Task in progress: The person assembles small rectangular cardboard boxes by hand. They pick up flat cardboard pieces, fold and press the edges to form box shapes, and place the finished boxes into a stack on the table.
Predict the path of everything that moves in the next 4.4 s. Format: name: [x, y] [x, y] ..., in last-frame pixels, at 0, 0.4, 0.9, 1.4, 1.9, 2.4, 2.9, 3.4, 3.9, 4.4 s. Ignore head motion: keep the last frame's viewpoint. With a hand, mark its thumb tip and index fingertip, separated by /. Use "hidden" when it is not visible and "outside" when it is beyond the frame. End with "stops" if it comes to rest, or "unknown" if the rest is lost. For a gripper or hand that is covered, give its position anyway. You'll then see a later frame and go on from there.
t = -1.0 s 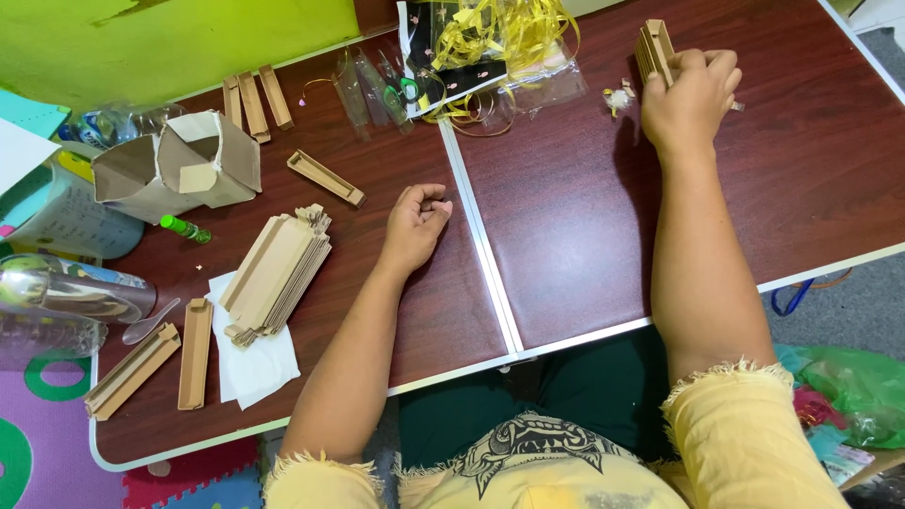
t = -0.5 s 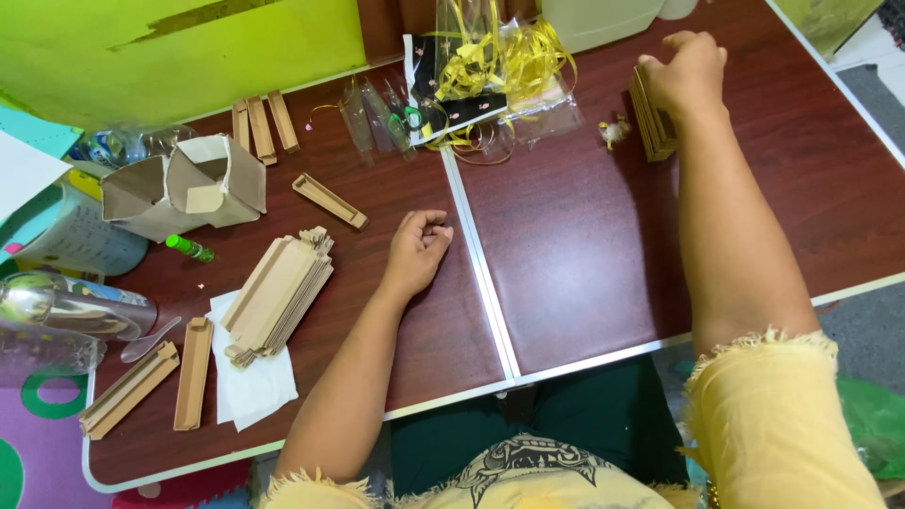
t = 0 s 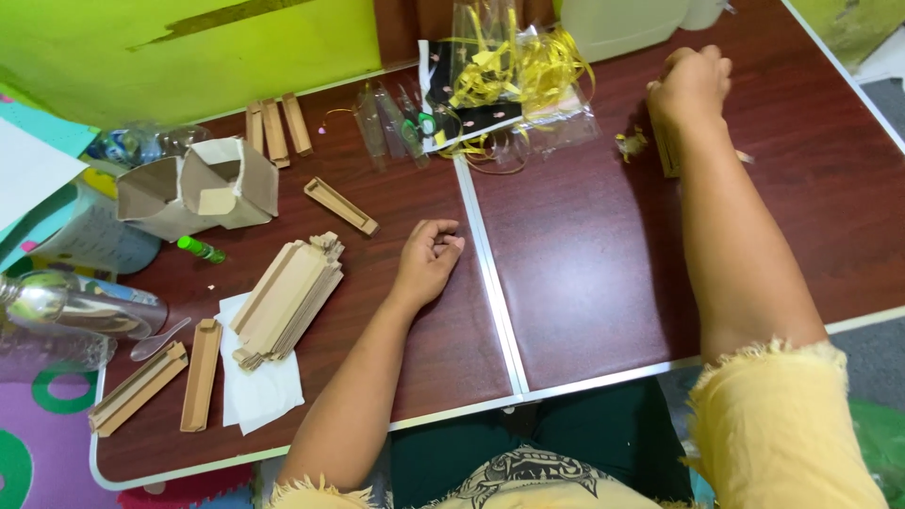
flat die-cut cardboard piece: [281, 297] [281, 297] [281, 297] [281, 297] [281, 297] [287, 295] [288, 289] [225, 287] [443, 248] [478, 226]
left hand: [460, 240]/[458, 226] [458, 239]/[457, 223] [432, 228]/[437, 219] [328, 282]/[298, 254] [315, 282]/[312, 272] [309, 275]/[310, 270] [305, 286]/[307, 280] [224, 280]/[225, 281] [445, 263]/[453, 260] [494, 244]/[481, 235]
right hand: [649, 82]/[663, 70] [507, 190]/[523, 154] [460, 254]/[465, 210] [476, 248]/[474, 212] [477, 249]/[476, 212] [480, 248]/[477, 213] [481, 248]/[478, 212] [484, 247]/[479, 213] [497, 207]/[481, 201] [499, 210]/[495, 192]

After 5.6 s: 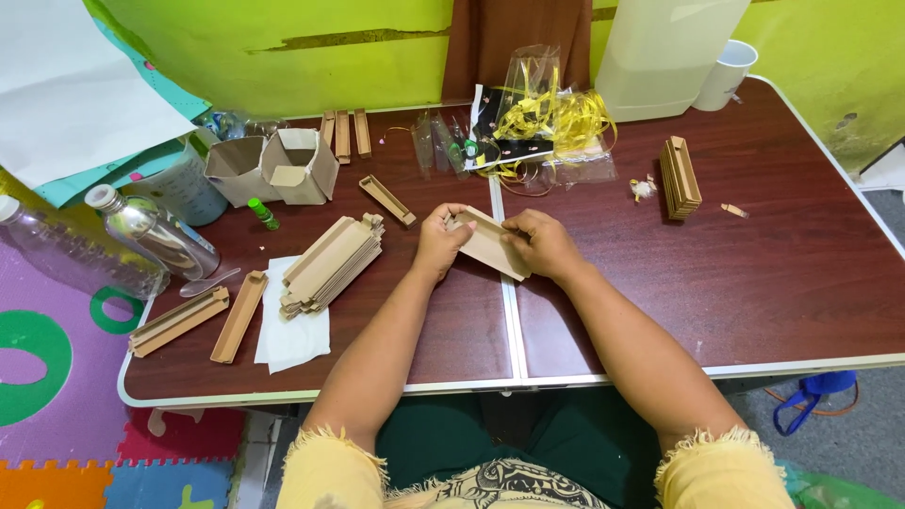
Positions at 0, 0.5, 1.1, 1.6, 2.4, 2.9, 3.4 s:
left hand: [477, 225]/[469, 208] [491, 240]/[491, 234] [484, 239]/[482, 237] [480, 235]/[478, 232] [488, 244]/[486, 242] [479, 238]/[478, 236] [469, 234]/[467, 232]
right hand: [505, 238]/[504, 227] [504, 240]/[502, 240] [509, 238]/[511, 234] [515, 232]/[516, 231] [507, 246]/[508, 243] [504, 241]/[520, 238] [507, 241]/[521, 237]

